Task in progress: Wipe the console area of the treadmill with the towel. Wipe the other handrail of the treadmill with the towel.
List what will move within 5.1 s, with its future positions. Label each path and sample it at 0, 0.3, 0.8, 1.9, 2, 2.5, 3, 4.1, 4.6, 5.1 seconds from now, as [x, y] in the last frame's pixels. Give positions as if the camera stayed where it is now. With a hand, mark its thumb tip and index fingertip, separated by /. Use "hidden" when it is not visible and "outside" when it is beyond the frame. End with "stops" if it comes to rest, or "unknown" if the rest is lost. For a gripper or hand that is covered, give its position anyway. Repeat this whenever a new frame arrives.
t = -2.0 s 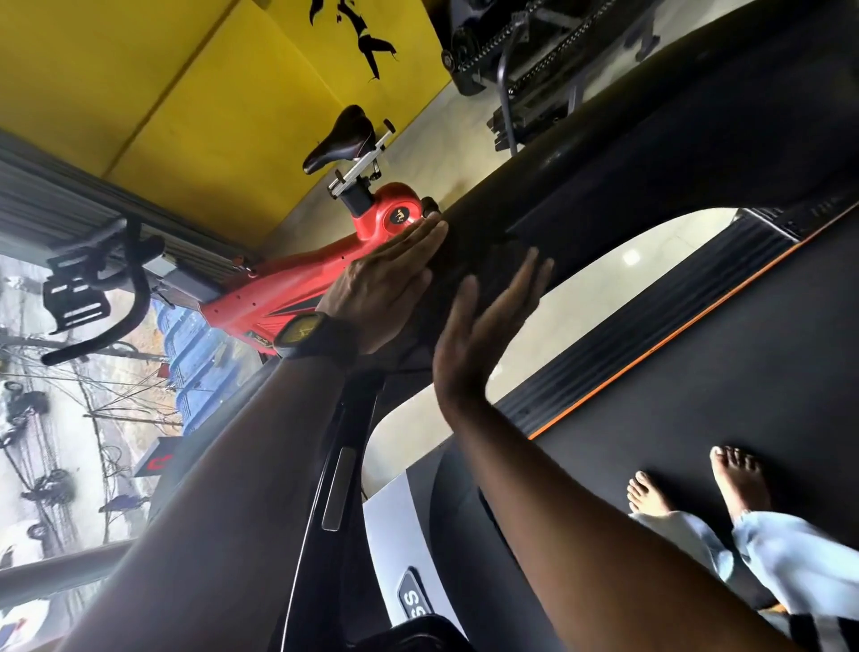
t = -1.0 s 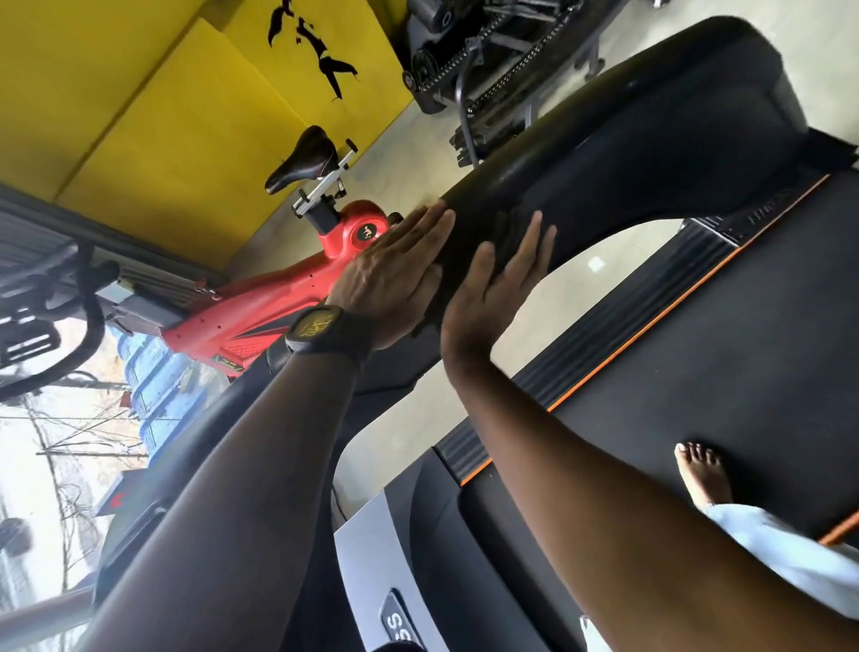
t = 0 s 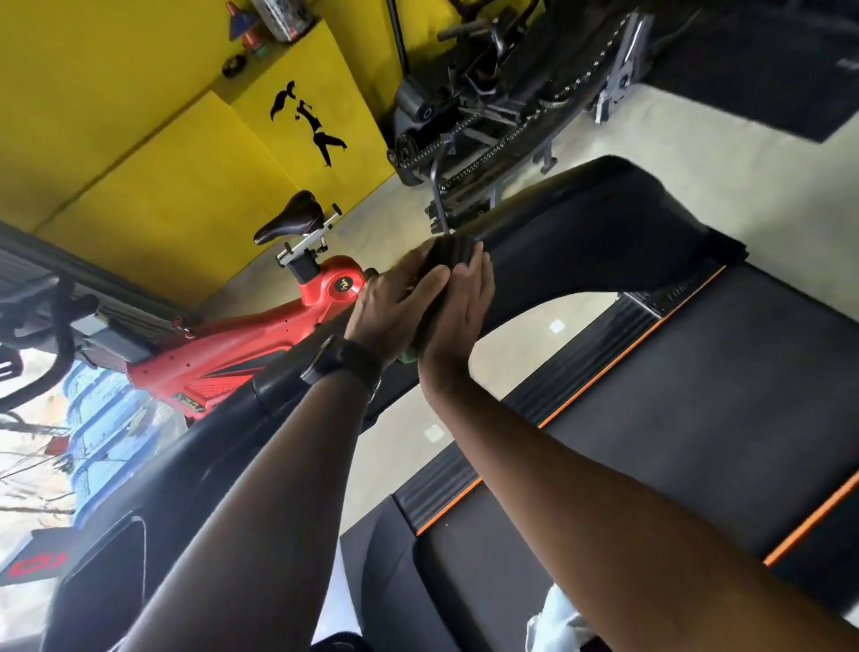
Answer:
dark grey folded towel: [443, 269] [523, 197] outside outside outside outside outside outside outside [607, 15]
left hand: [443, 265]/[439, 246] [508, 187]/[497, 151] outside outside outside outside outside outside outside outside
right hand: [443, 275]/[461, 254] [553, 191]/[588, 166] outside outside outside outside outside outside outside outside/[589, 8]

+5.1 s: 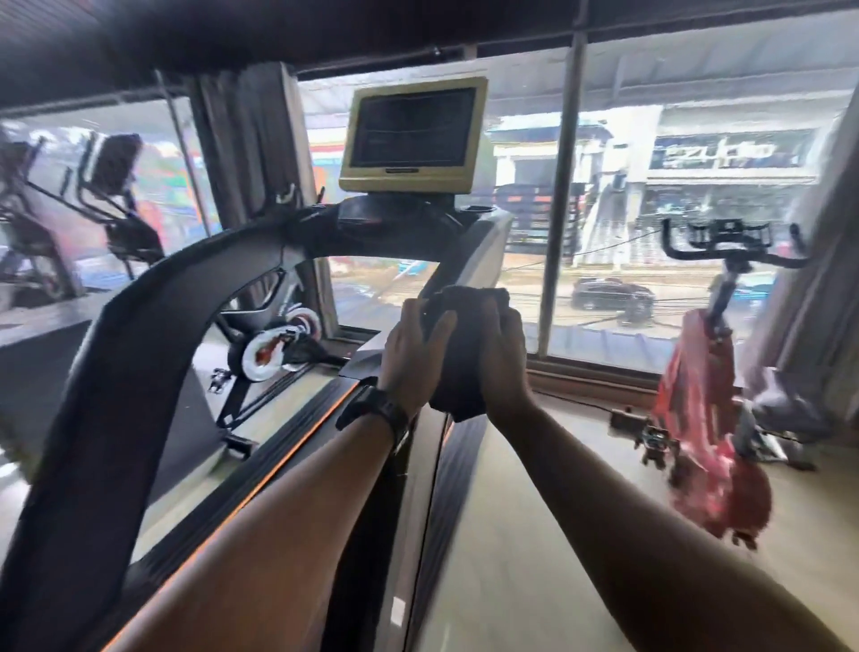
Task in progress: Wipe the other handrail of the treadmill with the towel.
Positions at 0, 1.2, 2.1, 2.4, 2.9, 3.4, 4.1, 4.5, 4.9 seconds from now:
dark grey folded towel: [464, 350] [442, 376] [437, 395] [444, 376] [440, 377] [440, 348] [446, 340] stops
left hand: [449, 313]/[440, 309] [419, 367]/[419, 335] [418, 371]/[419, 336] [417, 371]/[417, 336] [417, 370]/[418, 337] [420, 366]/[417, 335] [416, 367]/[417, 336] [418, 365]/[417, 335] [432, 350]/[422, 320]
right hand: [485, 296]/[469, 303] [448, 369]/[459, 361] [447, 377]/[460, 381] [449, 361]/[462, 355] [447, 361]/[460, 359] [435, 346]/[453, 324] [436, 338]/[455, 319] [439, 333]/[458, 313] [446, 329]/[459, 314]

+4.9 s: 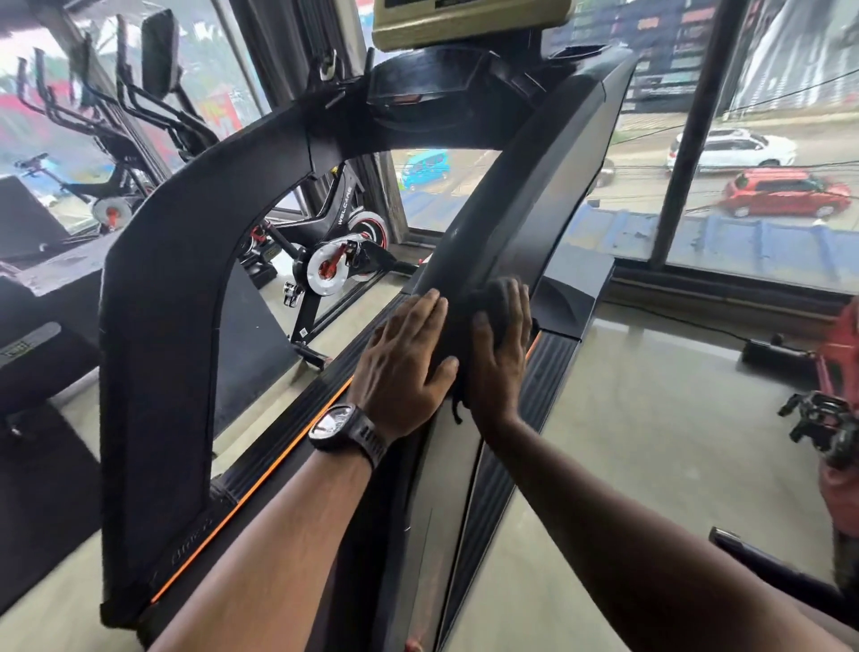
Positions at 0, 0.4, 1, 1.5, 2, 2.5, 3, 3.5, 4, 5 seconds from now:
dark grey folded towel: [489, 320] [501, 307] [508, 279] [511, 296] [505, 299] [494, 361] [490, 329] [501, 302] [503, 259] [531, 226]
left hand: [450, 358]/[439, 300] [442, 334]/[441, 270] [459, 322]/[458, 255] [471, 325]/[459, 256] [465, 321]/[459, 254] [461, 322]/[458, 256] [463, 320]/[459, 257] [459, 311]/[461, 258] [467, 313]/[463, 253] [498, 260]/[486, 211]
right hand: [482, 314]/[508, 281] [496, 299]/[523, 268] [498, 271]/[529, 235] [512, 285]/[539, 271] [493, 303]/[522, 269] [499, 345]/[528, 335] [489, 329]/[514, 297] [502, 291]/[528, 264] [495, 255]/[520, 213] [520, 228]/[542, 190]

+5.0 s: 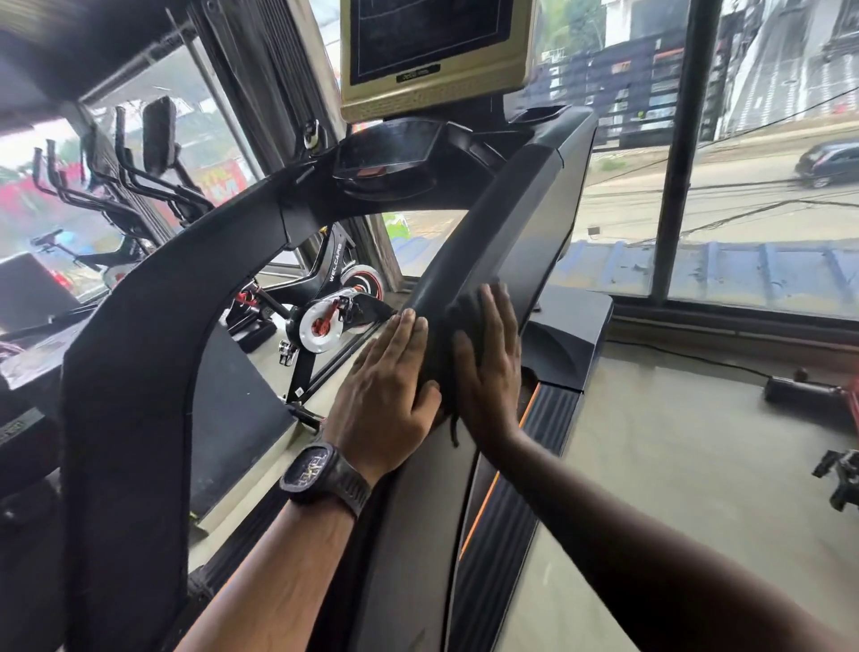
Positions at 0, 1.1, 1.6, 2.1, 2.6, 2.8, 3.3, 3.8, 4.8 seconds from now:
dark grey folded towel: [474, 329] [490, 344] [480, 360] [465, 336] [481, 325] [490, 303] [490, 329] [487, 278] [481, 357]
left hand: [433, 380]/[421, 317] [435, 384]/[421, 315] [429, 383]/[421, 315] [418, 389]/[415, 317] [430, 393]/[420, 315] [434, 391]/[421, 316] [465, 319]/[452, 258] [469, 320]/[454, 255] [464, 309]/[459, 260]
right hand: [460, 334]/[483, 287] [485, 343]/[511, 308] [472, 359]/[500, 320] [456, 342]/[473, 289] [467, 319]/[500, 276] [483, 302]/[508, 260] [479, 330]/[506, 286] [477, 284]/[486, 236] [464, 362]/[497, 321]

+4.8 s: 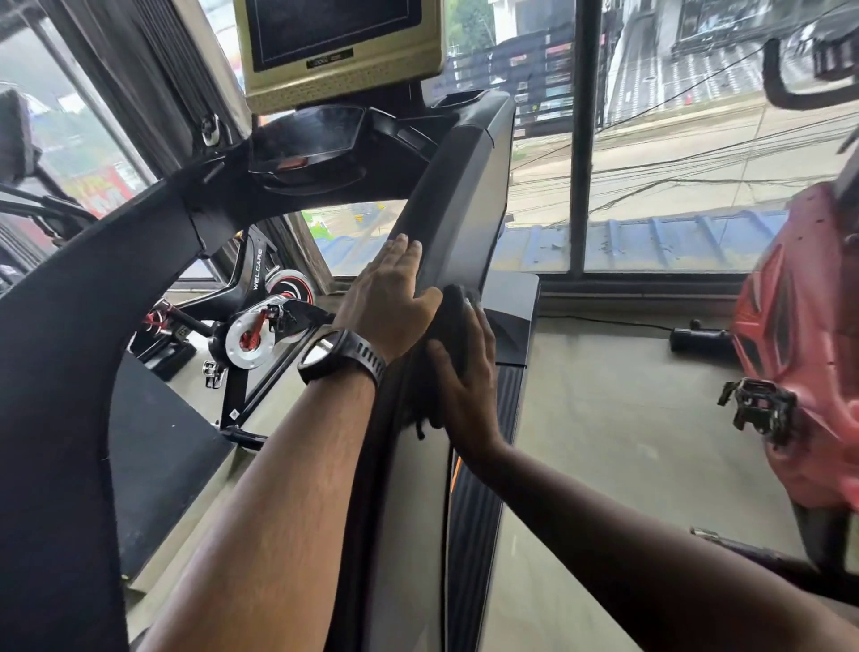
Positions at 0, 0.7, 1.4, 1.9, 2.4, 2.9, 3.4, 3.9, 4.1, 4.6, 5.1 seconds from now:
dark grey folded towel: [450, 336] [460, 294] [460, 279] [463, 244] [464, 232] [465, 240] [474, 258] [474, 249] [463, 225] [477, 213] [469, 207]
left hand: [429, 289]/[413, 242] [435, 296]/[418, 233] [448, 267]/[432, 209] [449, 271]/[425, 209] [447, 269]/[422, 207] [449, 270]/[424, 209] [452, 272]/[425, 206] [455, 271]/[426, 205] [459, 265]/[427, 205] [446, 251]/[434, 193] [444, 229]/[434, 185]
right hand: [434, 344]/[460, 298] [451, 299]/[472, 258] [447, 292]/[467, 250] [456, 259]/[471, 212] [452, 245]/[466, 203] [453, 258]/[470, 209] [466, 267]/[483, 227] [466, 243]/[493, 215] [454, 243]/[469, 205] [467, 214]/[484, 184] [457, 223]/[475, 184]

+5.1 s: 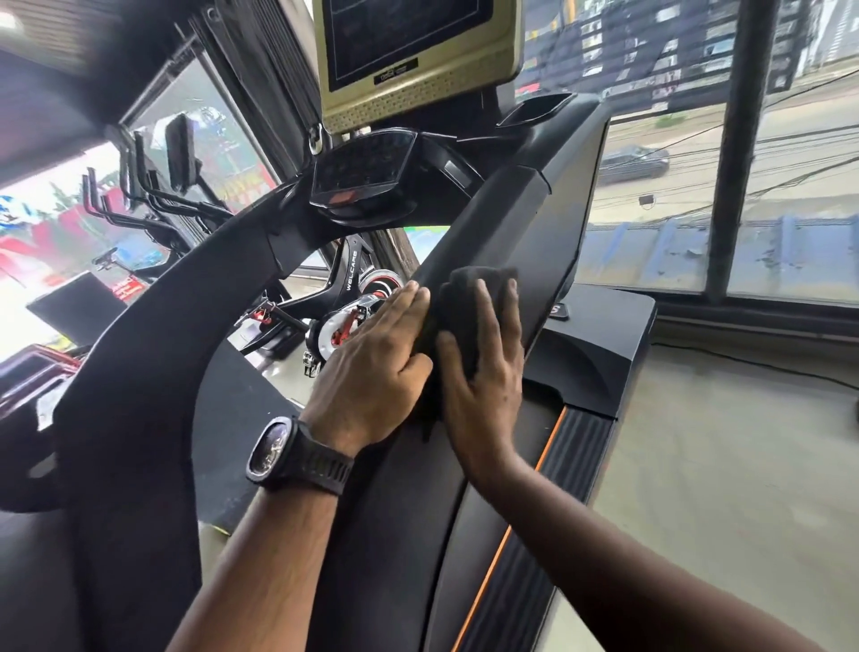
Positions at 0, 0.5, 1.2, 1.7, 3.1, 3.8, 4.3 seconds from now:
dark grey folded towel: [467, 313] [510, 309] [499, 295] [502, 313] [531, 263] [529, 237] [530, 246]
left hand: [419, 351]/[425, 278] [432, 359]/[427, 278] [436, 363]/[429, 276] [446, 339]/[440, 260] [472, 313]/[470, 237] [470, 293]/[470, 225] [478, 283]/[474, 212]
right hand: [447, 336]/[480, 280] [503, 314]/[538, 273] [487, 302]/[518, 259] [482, 319]/[524, 276] [525, 265]/[549, 226] [521, 248]/[545, 205] [509, 256]/[544, 213]

